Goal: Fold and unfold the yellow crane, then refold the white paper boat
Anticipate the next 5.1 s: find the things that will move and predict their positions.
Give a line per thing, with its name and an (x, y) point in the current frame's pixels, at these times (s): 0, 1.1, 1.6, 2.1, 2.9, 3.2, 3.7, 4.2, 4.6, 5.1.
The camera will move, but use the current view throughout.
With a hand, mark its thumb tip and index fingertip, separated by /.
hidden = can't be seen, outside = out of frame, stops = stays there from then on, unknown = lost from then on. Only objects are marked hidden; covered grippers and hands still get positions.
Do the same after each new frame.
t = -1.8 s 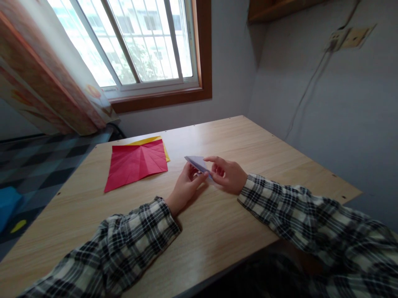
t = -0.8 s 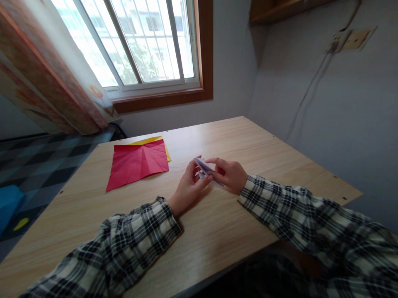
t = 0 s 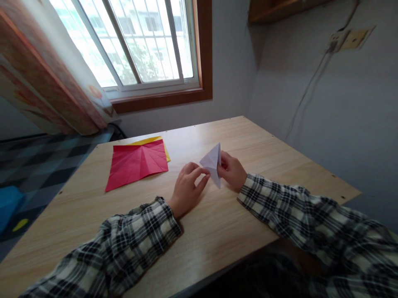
white folded origami paper: (213, 163) (216, 178) (213, 176) (212, 175) (209, 175) (210, 174) (216, 165) (214, 161) (205, 169) (207, 166)
left hand: (208, 176)/(209, 176) (207, 176)/(212, 174) (202, 167)/(201, 172) (202, 165)/(203, 186) (204, 162)/(209, 176) (206, 166)/(209, 175) (191, 159)/(193, 163) (210, 175)/(208, 157) (206, 169)/(212, 162) (208, 167)/(212, 163)
right hand: (213, 166)/(213, 164) (206, 175)/(209, 176) (209, 181)/(205, 174) (204, 179)/(204, 170) (208, 175)/(204, 171) (208, 174)/(206, 172) (217, 161)/(213, 154) (214, 167)/(208, 153) (211, 172)/(200, 150) (215, 169)/(206, 158)

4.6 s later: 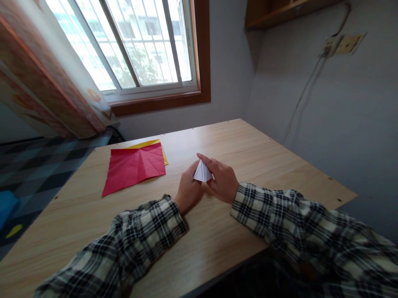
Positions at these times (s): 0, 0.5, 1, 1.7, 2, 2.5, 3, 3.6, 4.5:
white folded origami paper: (202, 172) (204, 170) (202, 173) (207, 171) (208, 167) (210, 166) (205, 164) (208, 168) (204, 163)
left hand: (204, 172)/(209, 166) (205, 171)/(209, 167) (205, 170)/(207, 168) (213, 173)/(215, 169) (210, 172)/(210, 162) (207, 169)/(210, 162) (208, 167)/(205, 164) (208, 166)/(209, 167) (197, 159)/(202, 164)
right hand: (208, 175)/(197, 154) (213, 173)/(203, 162) (203, 175)/(204, 167) (220, 171)/(211, 165) (219, 164)/(211, 160) (219, 161)/(209, 158) (213, 163)/(208, 154) (208, 166)/(214, 170) (206, 169)/(214, 178)

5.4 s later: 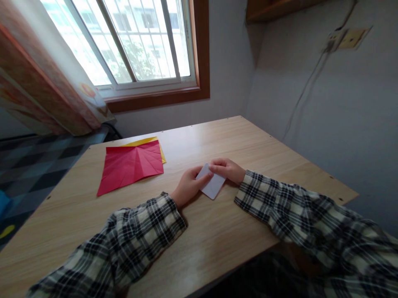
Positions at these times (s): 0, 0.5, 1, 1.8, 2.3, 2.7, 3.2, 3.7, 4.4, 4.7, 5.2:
white folded origami paper: (211, 181) (213, 185) (213, 186) (213, 182) (206, 170) (202, 166) (204, 167) (209, 169) (209, 170) (210, 174) (210, 170)
left hand: (214, 174)/(212, 177) (212, 171)/(210, 180) (211, 170)/(209, 175) (212, 172)/(209, 172) (208, 167)/(204, 162) (203, 164)/(199, 160) (205, 165)/(206, 162) (210, 171)/(210, 166) (205, 164)/(208, 168) (207, 165)/(208, 173) (211, 171)/(211, 171)
right hand: (208, 168)/(213, 174) (207, 167)/(213, 176) (207, 168)/(213, 175) (208, 165)/(212, 168) (210, 164)/(213, 160) (207, 172)/(204, 163) (209, 165)/(208, 166) (211, 160)/(212, 167) (211, 160)/(210, 156) (207, 170)/(207, 164) (209, 162)/(208, 164)

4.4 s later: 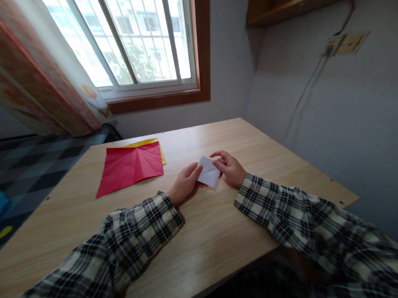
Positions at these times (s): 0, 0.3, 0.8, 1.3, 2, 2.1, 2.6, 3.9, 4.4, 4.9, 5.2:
white folded origami paper: (209, 171) (210, 175) (210, 171) (210, 170) (210, 168) (208, 166) (208, 165) (204, 161) (206, 164) (205, 165) (205, 168)
left hand: (205, 165)/(208, 170) (207, 167)/(208, 175) (211, 173)/(211, 172) (207, 169)/(205, 185) (203, 164)/(205, 183) (202, 163)/(204, 181) (198, 161)/(204, 184) (202, 165)/(205, 167) (205, 167)/(208, 172) (202, 166)/(206, 172) (201, 165)/(207, 171)
right hand: (211, 162)/(210, 158) (207, 172)/(207, 165) (209, 164)/(208, 165) (211, 162)/(208, 164) (211, 160)/(209, 164) (210, 162)/(209, 165) (216, 155)/(213, 169) (218, 152)/(219, 173) (208, 167)/(208, 166) (209, 168)/(206, 165) (209, 169)/(203, 165)

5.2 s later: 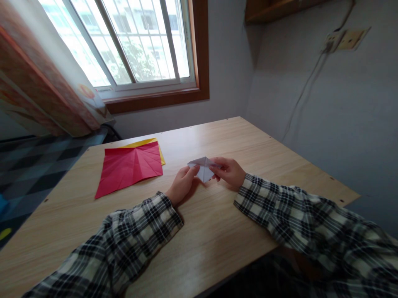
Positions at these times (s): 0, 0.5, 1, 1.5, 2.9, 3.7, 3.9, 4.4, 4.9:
white folded origami paper: (205, 168) (204, 168) (204, 171) (205, 172) (202, 164) (202, 163) stops
left hand: (200, 165)/(206, 171) (202, 166)/(206, 171) (196, 163)/(205, 172) (204, 167)/(207, 178) (203, 165)/(204, 170) (207, 170)/(206, 169) (204, 166)/(204, 169) (199, 160)/(202, 172) (195, 158)/(199, 169)
right hand: (208, 169)/(202, 165) (209, 168)/(203, 164) (211, 171)/(202, 166) (214, 172)/(202, 169) (212, 160)/(205, 162) (211, 159)/(215, 172) (214, 157)/(217, 171) (207, 168)/(220, 179) (208, 169)/(216, 179)

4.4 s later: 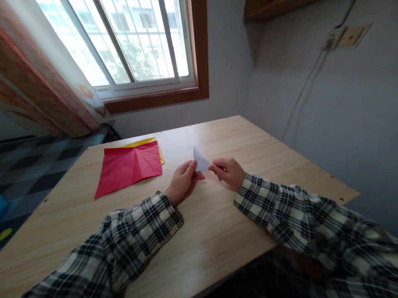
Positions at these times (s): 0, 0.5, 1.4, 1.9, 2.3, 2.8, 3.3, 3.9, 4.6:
white folded origami paper: (200, 161) (199, 161) (208, 169) (213, 178) (214, 179) (214, 182) (215, 183) (208, 169) (205, 165)
left hand: (198, 160)/(202, 171) (194, 158)/(198, 169) (205, 166)/(205, 177) (208, 173)/(210, 184) (210, 175)/(209, 186) (210, 177)/(208, 189) (211, 178)/(209, 190) (204, 166)/(203, 180) (198, 161)/(200, 175)
right hand: (207, 167)/(219, 178) (207, 168)/(215, 178) (206, 169)/(208, 179) (207, 168)/(214, 178) (208, 165)/(216, 178) (209, 162)/(217, 178) (211, 160)/(218, 175) (210, 161)/(214, 175) (211, 160)/(212, 174)

